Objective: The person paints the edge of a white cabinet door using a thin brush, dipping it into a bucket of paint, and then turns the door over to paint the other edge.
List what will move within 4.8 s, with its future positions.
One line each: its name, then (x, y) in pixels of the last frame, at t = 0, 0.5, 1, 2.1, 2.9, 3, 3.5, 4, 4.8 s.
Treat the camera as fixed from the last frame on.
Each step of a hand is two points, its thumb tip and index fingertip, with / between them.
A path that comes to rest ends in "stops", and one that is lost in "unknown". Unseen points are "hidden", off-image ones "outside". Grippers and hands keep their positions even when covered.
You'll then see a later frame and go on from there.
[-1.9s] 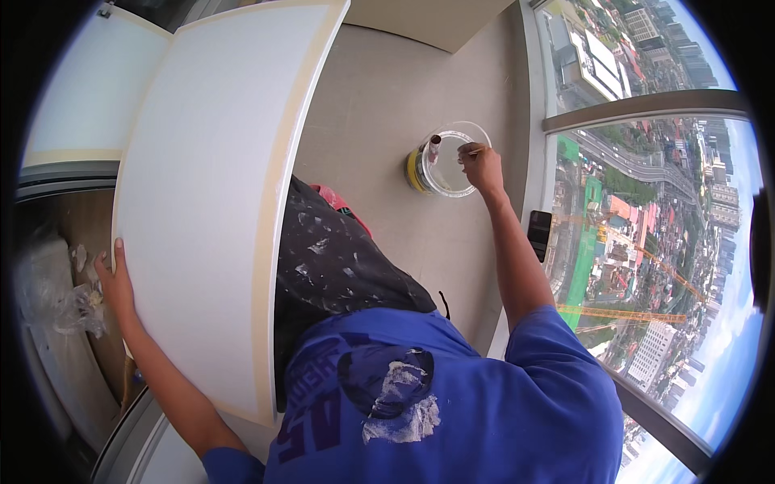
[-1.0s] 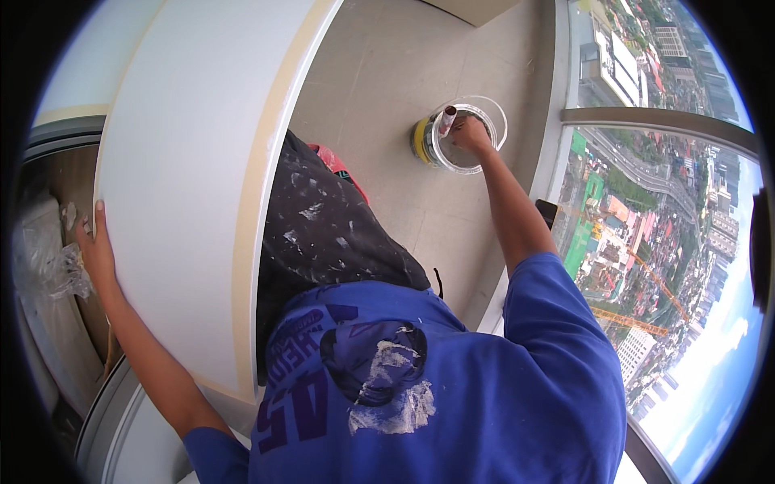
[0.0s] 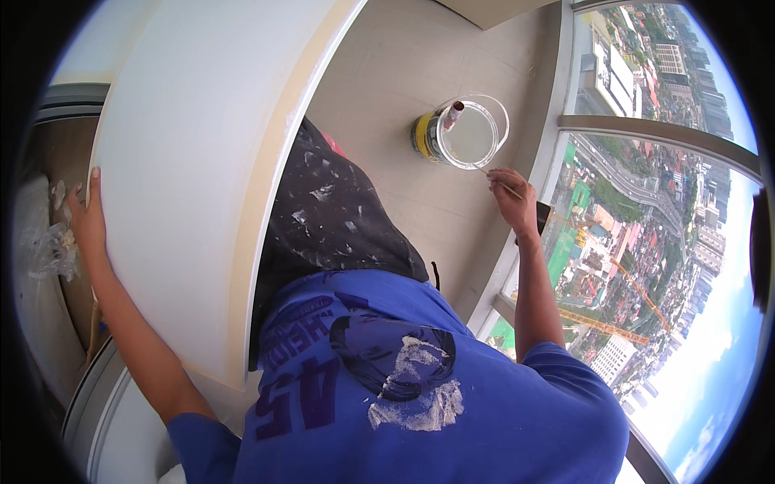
white cabinet door with taped edges: (194, 151) (209, 157) (212, 151) (211, 165) stops
thin wooden-handled paintbrush: (500, 183) (498, 185) (445, 181) (355, 263) (355, 257) (361, 234) (365, 227) (361, 222) (360, 240)
right hand: (497, 182)/(492, 176) (509, 178)/(503, 177) (461, 186)/(456, 175) (348, 256)/(340, 254) (353, 244)/(343, 243) (353, 234)/(345, 230) (353, 226)/(346, 220) (355, 221)/(345, 215) (355, 235)/(342, 232)

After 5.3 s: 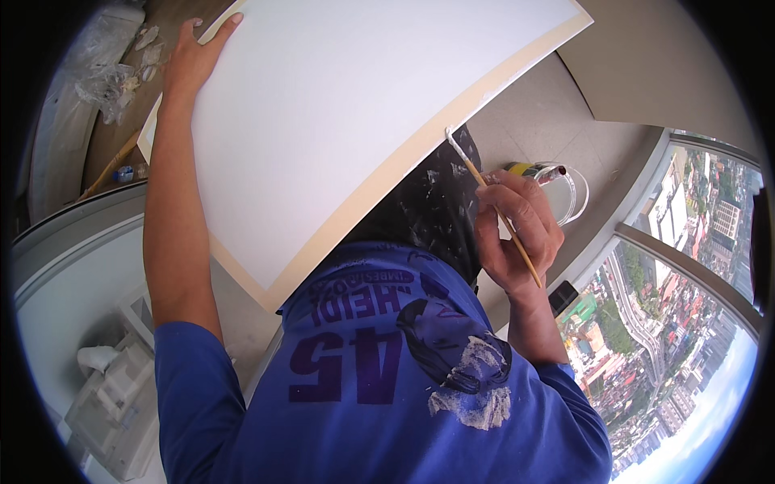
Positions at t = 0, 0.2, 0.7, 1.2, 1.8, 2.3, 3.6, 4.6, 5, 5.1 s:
thin wooden-handled paintbrush: (495, 207) (504, 200) (506, 200) (486, 215) (493, 207) (497, 209) (486, 223) (510, 198) (515, 195) (519, 193)
right hand: (492, 203)/(491, 190) (496, 202)/(494, 188) (499, 203)/(495, 188) (482, 219)/(476, 204) (486, 214)/(481, 201) (491, 214)/(485, 202) (483, 229)/(475, 220) (505, 203)/(497, 192) (506, 200)/(499, 189) (509, 198)/(504, 186)

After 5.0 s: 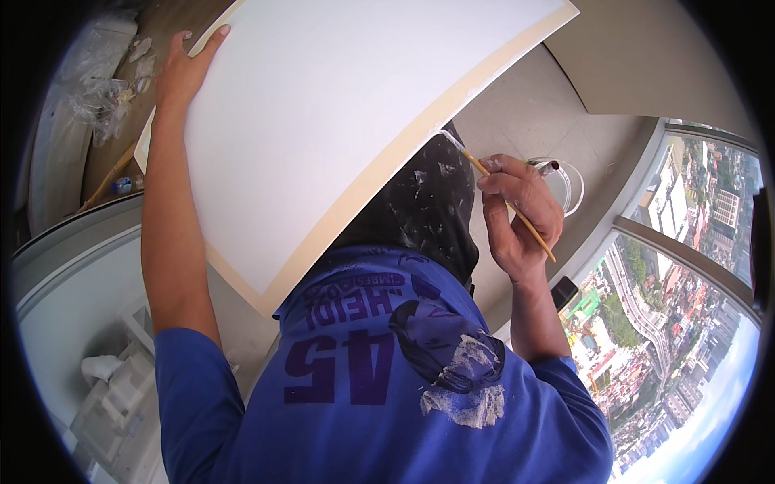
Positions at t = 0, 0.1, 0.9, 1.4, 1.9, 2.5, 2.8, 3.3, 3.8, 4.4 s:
white cabinet door with taped edges: (320, 94) (321, 94) (323, 93) (323, 97) (321, 96) (319, 95) (313, 94) (296, 82) (303, 94) (301, 93)
thin wooden-handled paintbrush: (503, 191) (507, 188) (501, 190) (471, 223) (471, 223) (482, 214) (509, 188) (472, 192) (469, 174) (438, 195)
right hand: (494, 196)/(486, 186) (497, 194)/(490, 182) (496, 195)/(486, 184) (467, 228)/(455, 221) (468, 227)/(455, 221) (475, 214)/(466, 206) (500, 187)/(498, 176) (483, 175)/(435, 174) (474, 156)/(451, 118) (438, 177)/(417, 138)

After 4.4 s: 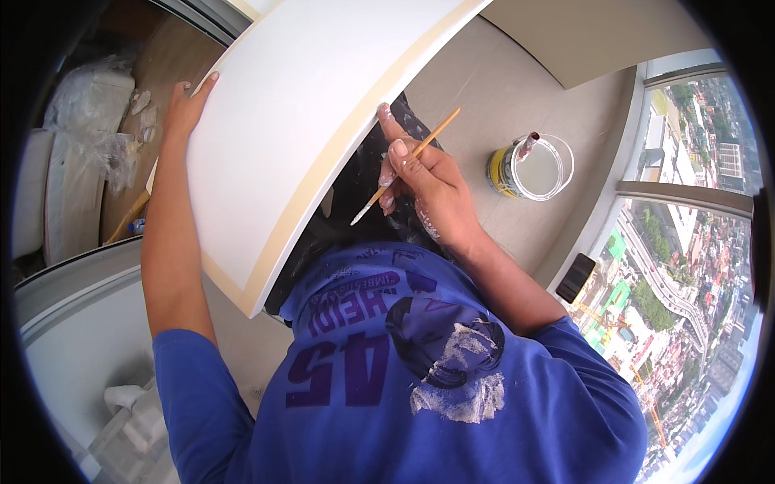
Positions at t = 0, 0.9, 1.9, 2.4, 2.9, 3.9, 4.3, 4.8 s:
white cabinet door with taped edges: (291, 119) (293, 113) (302, 98) (305, 107) (321, 114) (304, 112) stops
thin wooden-handled paintbrush: (407, 163) (573, 161) (561, 200) (557, 212) (549, 215) (411, 221) stops
left hand: (216, 76)/(184, 83) (211, 78)/(174, 87) (207, 73)/(175, 79) (220, 63)/(181, 67) (225, 58)/(183, 61) (214, 63)/(170, 73) stops
right hand: (396, 141)/(381, 122) (582, 160)/(571, 152) (525, 165)/(523, 172) (548, 202)/(546, 198) (551, 211)/(548, 209) (407, 220)/(400, 213) stops

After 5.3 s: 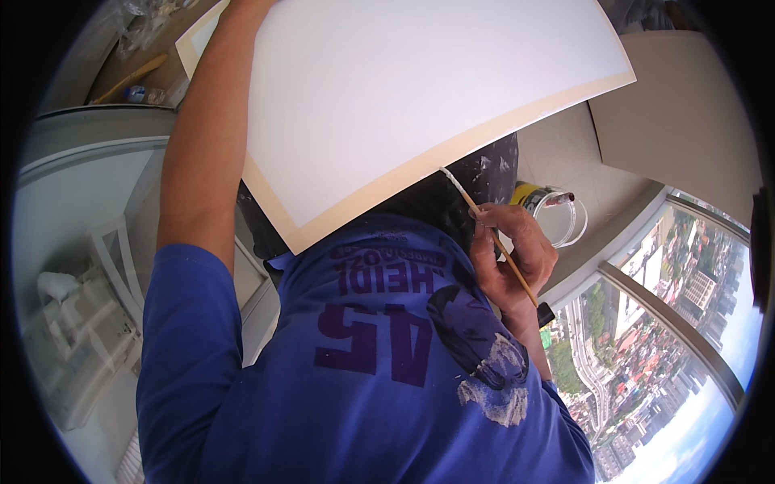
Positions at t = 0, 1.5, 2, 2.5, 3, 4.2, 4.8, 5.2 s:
white cabinet door with taped edges: (397, 65) (397, 69) (396, 69) (396, 69) (397, 68) (373, 69) (358, 62) (356, 57)
thin wooden-handled paintbrush: (493, 235) (481, 240) (502, 227) (506, 224) (497, 231) (485, 239) (498, 230) (522, 222)
right hand: (484, 226)/(485, 219) (470, 233)/(470, 223) (496, 221)/(496, 209) (498, 219)/(498, 205) (490, 225)/(490, 212) (476, 235)/(477, 220) (488, 224)/(488, 210) (512, 215)/(516, 203)

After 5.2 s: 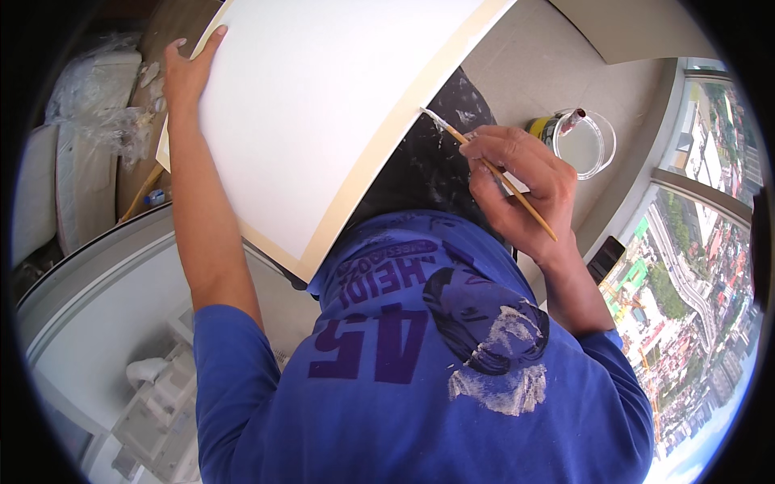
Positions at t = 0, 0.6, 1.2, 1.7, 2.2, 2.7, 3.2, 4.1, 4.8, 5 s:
white cabinet door with taped edges: (308, 87) (307, 82) (310, 59) (310, 61) (321, 56) (317, 57) (333, 51) (346, 75) stops
thin wooden-handled paintbrush: (493, 169) (542, 172) (572, 137) (576, 140) (594, 194) (594, 190) (493, 226) (414, 264) (432, 247) (416, 263)
right hand: (479, 167)/(473, 153) (535, 173)/(529, 162) (568, 138)/(562, 136) (567, 137)/(564, 137) (590, 188)/(587, 182) (594, 185)/(592, 182) (490, 229)/(489, 220) (409, 255)/(392, 256) (423, 240)/(406, 239) (412, 251)/(393, 252)

